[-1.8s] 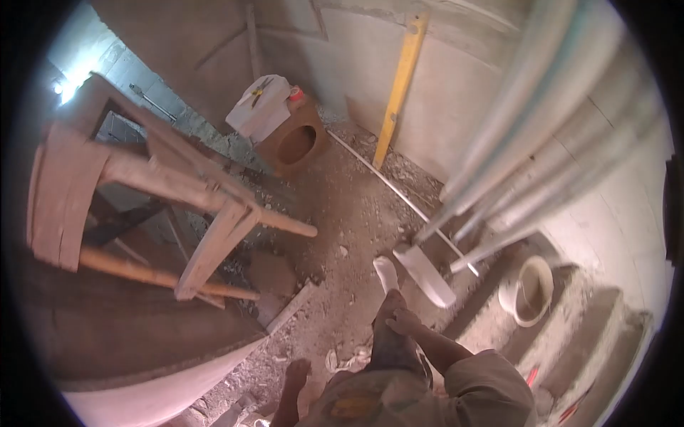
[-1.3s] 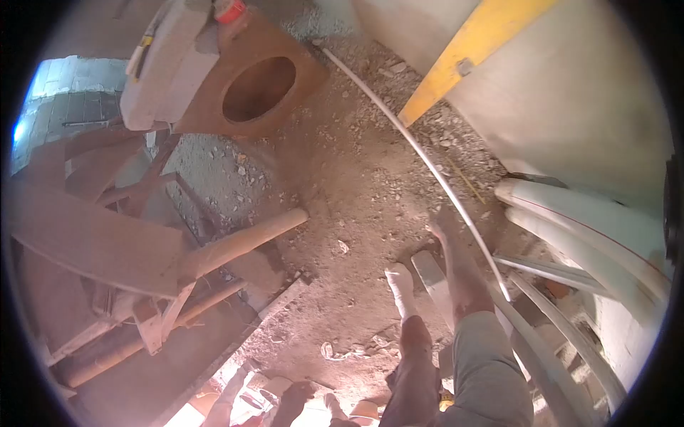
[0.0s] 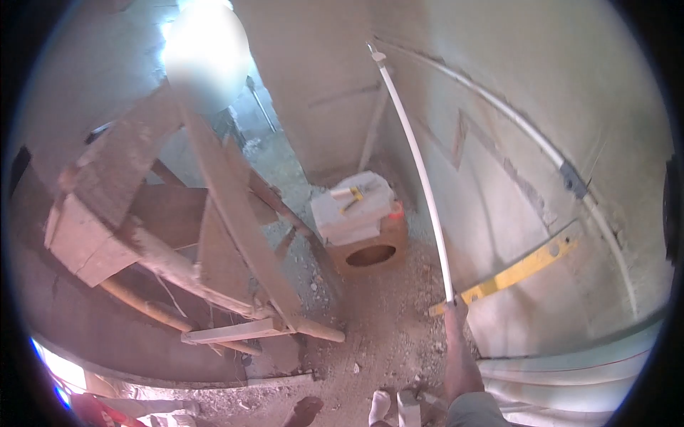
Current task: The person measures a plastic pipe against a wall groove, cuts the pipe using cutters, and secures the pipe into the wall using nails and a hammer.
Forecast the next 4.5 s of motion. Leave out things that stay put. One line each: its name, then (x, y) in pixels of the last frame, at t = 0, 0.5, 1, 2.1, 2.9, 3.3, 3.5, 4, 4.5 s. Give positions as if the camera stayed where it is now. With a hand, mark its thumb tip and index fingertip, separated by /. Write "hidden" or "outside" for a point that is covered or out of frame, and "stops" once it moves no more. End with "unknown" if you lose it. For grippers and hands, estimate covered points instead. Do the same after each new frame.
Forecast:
long white plastic pipe: (433, 208) (357, 164) (177, 214) outside outside outside outside outside outside
left hand: (313, 402)/(316, 402) (286, 418)/(291, 419) outside outside unknown
right hand: (447, 303)/(447, 306) (372, 337)/(382, 343) (250, 419)/(266, 424) outside outside outside outside outside outside

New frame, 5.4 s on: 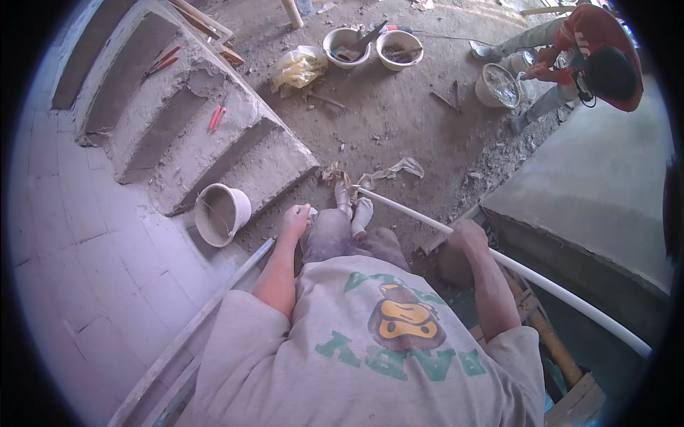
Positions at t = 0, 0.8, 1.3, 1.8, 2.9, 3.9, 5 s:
long white plastic pipe: (481, 247) (492, 254) (497, 251) (499, 252) (468, 298) (455, 306) (417, 196)
left hand: (307, 205)/(309, 212) (300, 204)/(299, 211) (293, 207)/(292, 214) (313, 197)/(309, 203) (306, 195)/(299, 200) (319, 205)/(313, 212) (281, 182)/(282, 191)
right hand: (456, 238)/(458, 235) (466, 242)/(469, 238) (475, 242)/(476, 238) (470, 238)/(470, 237) (447, 277)/(450, 279) (439, 276)/(440, 282) (416, 224)/(417, 233)

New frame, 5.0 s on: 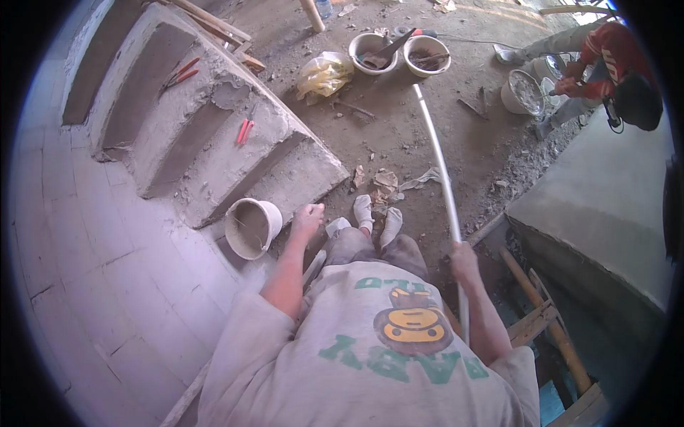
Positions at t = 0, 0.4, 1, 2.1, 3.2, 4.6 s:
long white plastic pipe: (453, 219) (448, 221) (420, 230) (422, 197) (245, 101) (473, 220)
left hand: (321, 205)/(321, 213) (305, 217)/(306, 225) (309, 210)/(309, 218) (345, 180)/(345, 188) (224, 119)/(235, 112) (472, 218)/(474, 215)
right hand: (452, 247)/(452, 254) (450, 241)/(451, 253) (428, 264)/(433, 270) (431, 267)/(435, 272) (405, 166)/(415, 157) (474, 231)/(499, 208)

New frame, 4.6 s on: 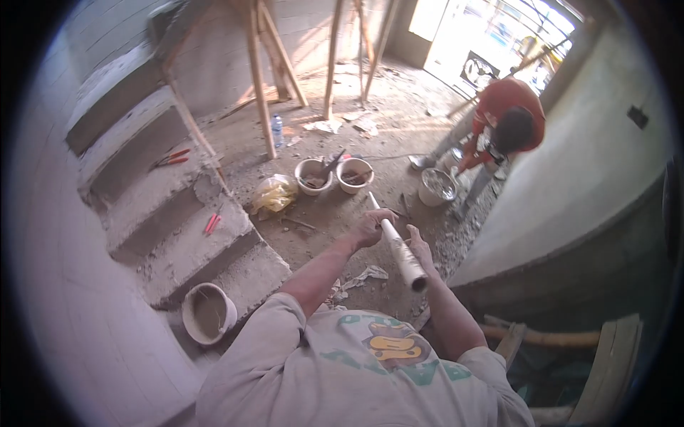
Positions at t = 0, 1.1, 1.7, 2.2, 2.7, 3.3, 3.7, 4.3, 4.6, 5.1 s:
long white plastic pipe: (390, 232) (361, 229) (359, 226) (323, 167) (338, 158) (372, 183) (397, 170) (425, 139) (431, 136) (440, 87)
left hand: (389, 232)/(389, 227) (367, 231)/(370, 227) (365, 227)/(369, 224) (353, 185)/(356, 180) (330, 123)/(329, 129) (353, 132)/(353, 138) (353, 132)/(352, 137) (385, 115)/(384, 119) (407, 112)/(405, 113) (424, 92)/(428, 95)
right hand: (395, 244)/(410, 227) (381, 255)/(398, 241) (380, 258)/(396, 245) (385, 260)/(399, 250) (383, 271)/(392, 258) (404, 237)/(396, 257) (397, 201)/(397, 211) (430, 155)/(434, 157) (436, 144)/(438, 146) (438, 74)/(439, 76)

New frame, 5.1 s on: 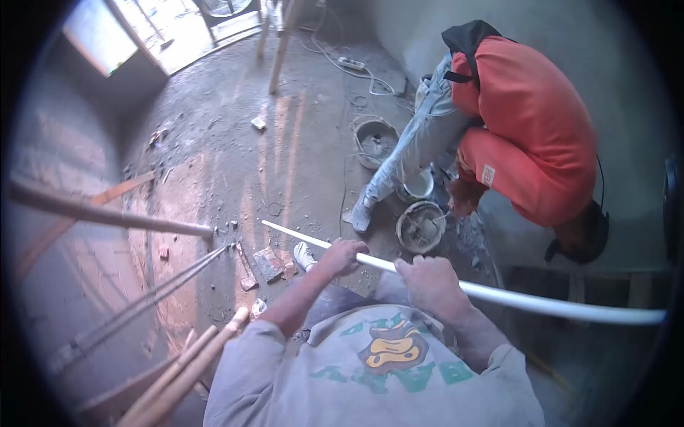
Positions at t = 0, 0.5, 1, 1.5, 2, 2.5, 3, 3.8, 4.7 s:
long white plastic pipe: (427, 280) (396, 226) (453, 286) (418, 259) (415, 245) (409, 246) (418, 254) (387, 239) (395, 243)
left hand: (365, 267)/(367, 252) (346, 218)/(349, 216) (337, 209)/(348, 195) (325, 202)/(326, 193) (323, 186)/(320, 182) (328, 185)/(324, 181) (332, 187)/(329, 182) (319, 187)/(313, 186) (315, 188)/(310, 186)
right hand: (412, 282)/(408, 272) (381, 211)/(384, 195) (464, 304)/(457, 301) (431, 209)/(432, 205) (425, 200)/(426, 197) (418, 201)/(420, 199) (425, 203)/(427, 202) (409, 192)/(406, 197) (411, 198)/(411, 197)

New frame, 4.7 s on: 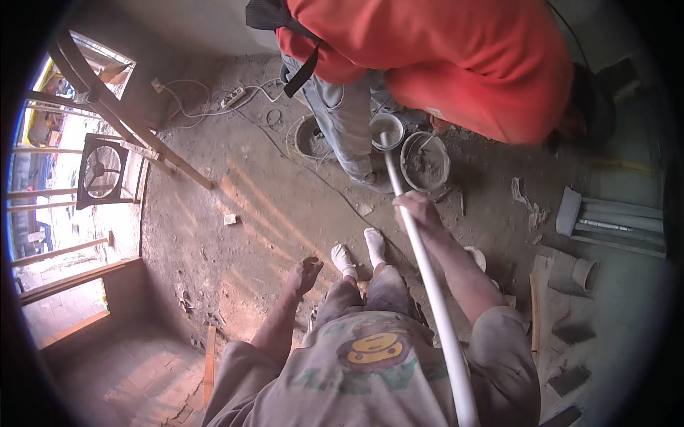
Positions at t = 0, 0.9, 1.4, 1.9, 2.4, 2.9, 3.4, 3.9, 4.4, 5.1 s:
long white plastic pipe: (423, 262) (458, 242) (467, 249) (523, 291) (517, 329) (460, 307) (253, 310) (94, 277) (85, 184) (70, 181)
left hand: (321, 263)/(316, 260) (312, 259)/(308, 256) (311, 258)/(307, 255) (324, 258)/(322, 252) (321, 276)/(318, 268) (320, 301)/(318, 296) (227, 265)/(247, 267) (149, 254)/(161, 249) (151, 263)/(158, 262) (128, 231)/(134, 232)
right hand: (401, 207)/(400, 204) (418, 198)/(415, 196) (424, 205)/(424, 202) (536, 296)/(531, 287) (571, 349)/(561, 338) (581, 324)/(558, 316) outside (80, 288)/(88, 283) (86, 186)/(88, 188) (65, 175)/(68, 176)

